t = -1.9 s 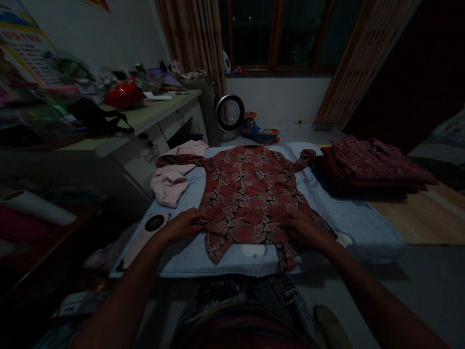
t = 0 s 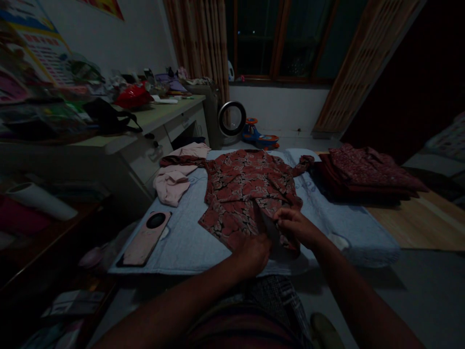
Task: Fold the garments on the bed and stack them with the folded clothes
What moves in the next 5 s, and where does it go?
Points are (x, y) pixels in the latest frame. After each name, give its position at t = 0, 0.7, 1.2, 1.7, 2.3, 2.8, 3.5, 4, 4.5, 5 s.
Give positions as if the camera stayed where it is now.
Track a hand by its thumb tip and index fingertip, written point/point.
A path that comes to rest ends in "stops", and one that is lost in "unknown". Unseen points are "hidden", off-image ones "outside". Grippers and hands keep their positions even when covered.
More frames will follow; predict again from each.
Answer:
red floral shirt: (251, 192) (252, 196) (252, 200) stops
left hand: (266, 255)/(269, 253) (212, 213)/(209, 209) (198, 227)/(196, 219) (235, 233)/(242, 225) (251, 224)/(259, 219) (236, 205)/(238, 201) (214, 208)/(215, 211) (229, 210)/(233, 201) (211, 205)/(216, 205) (205, 226)/(210, 226)
right hand: (276, 225)/(275, 222) (294, 225)/(294, 225) (300, 228)/(300, 232) (293, 228)/(287, 229) (314, 235)/(317, 238) (300, 223)/(296, 219) (300, 202)/(295, 205) (285, 223)/(287, 219) (287, 213)/(282, 209) (308, 222)/(299, 219)

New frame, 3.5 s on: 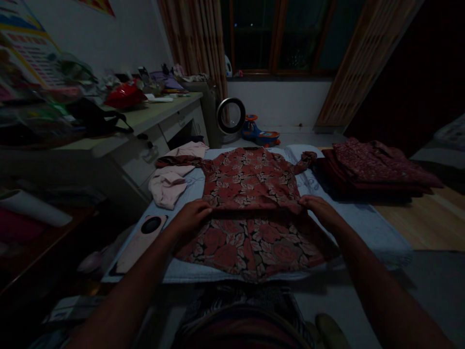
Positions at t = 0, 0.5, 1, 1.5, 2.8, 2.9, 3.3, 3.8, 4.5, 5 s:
left hand: (211, 210)/(213, 213) (228, 211)/(232, 202) (207, 208)/(212, 207) (200, 231)/(207, 230) (199, 241)/(207, 236) (204, 246)/(213, 240) (199, 249)/(206, 250) (198, 255)/(204, 259) (199, 231)/(204, 227) (200, 191)/(200, 194)
right hand: (302, 201)/(297, 205) (287, 224)/(289, 220) (288, 213)/(284, 209) (311, 224)/(302, 221) (320, 235)/(310, 229) (320, 230)/(311, 226) (323, 228)/(322, 219) (324, 228)/(321, 218) (299, 217)/(298, 219) (286, 186)/(289, 189)

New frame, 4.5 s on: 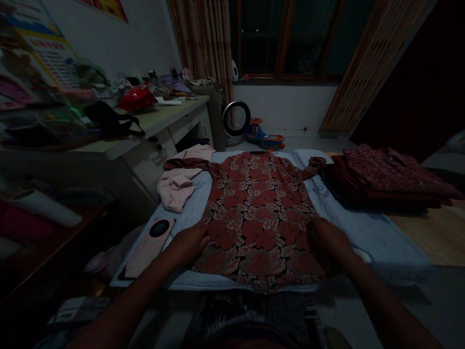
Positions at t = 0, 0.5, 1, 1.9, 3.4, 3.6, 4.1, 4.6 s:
red floral shirt: (258, 208) (252, 204) (250, 202) (252, 200) (251, 196) (252, 197) (255, 201) (258, 202)
left hand: (208, 236)/(212, 233) (208, 195)/(208, 198) (222, 163)/(222, 161) (238, 156)/(237, 153) (228, 164)/(228, 159) (222, 164)/(221, 162) (273, 191)/(277, 184) (291, 200)/(292, 189)
right hand: (310, 226)/(308, 227) (295, 193)/(298, 195) (284, 160)/(288, 158) (274, 156)/(276, 156) (273, 165)/(272, 161) (292, 163)/(291, 160) (310, 162)/(311, 163) (318, 150)/(322, 150)

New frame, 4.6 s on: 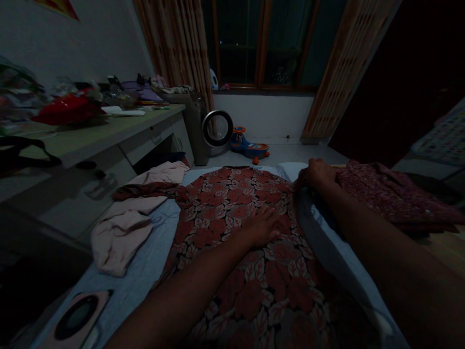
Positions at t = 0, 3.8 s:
red floral shirt: (240, 238) (227, 258)
left hand: (280, 235)/(280, 217) (188, 213)/(180, 208)
right hand: (306, 169)/(310, 168) (308, 338)/(300, 334)

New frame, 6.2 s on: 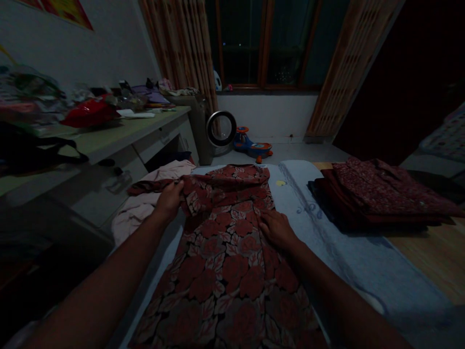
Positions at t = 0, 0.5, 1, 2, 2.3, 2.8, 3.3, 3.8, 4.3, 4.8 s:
red floral shirt: (227, 238) (228, 227) (234, 221) (244, 215) (242, 216) (238, 217) (228, 228) stops
left hand: (184, 181)/(188, 183) (184, 207)/(181, 207) (236, 184)/(242, 181) unknown
right hand: (261, 223)/(260, 219) (259, 197)/(257, 189) (261, 194)/(259, 190) (262, 197)/(258, 188) (261, 197)/(257, 189) (260, 197)/(257, 187) (256, 202)/(256, 191) (252, 203)/(251, 197) (253, 203)/(251, 198) (256, 205)/(249, 198)

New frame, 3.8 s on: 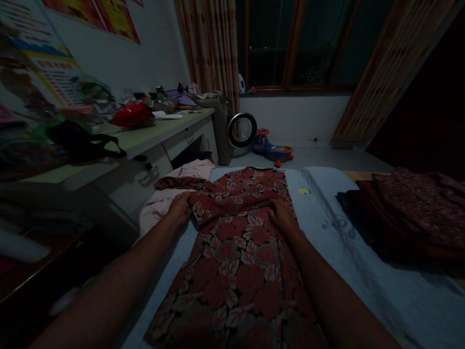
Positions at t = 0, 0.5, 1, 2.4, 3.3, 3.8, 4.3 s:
red floral shirt: (243, 240) (242, 238) (243, 236) (245, 226) (248, 246) (249, 243) (247, 238)
left hand: (195, 193)/(193, 190) (198, 208)/(191, 195) unknown

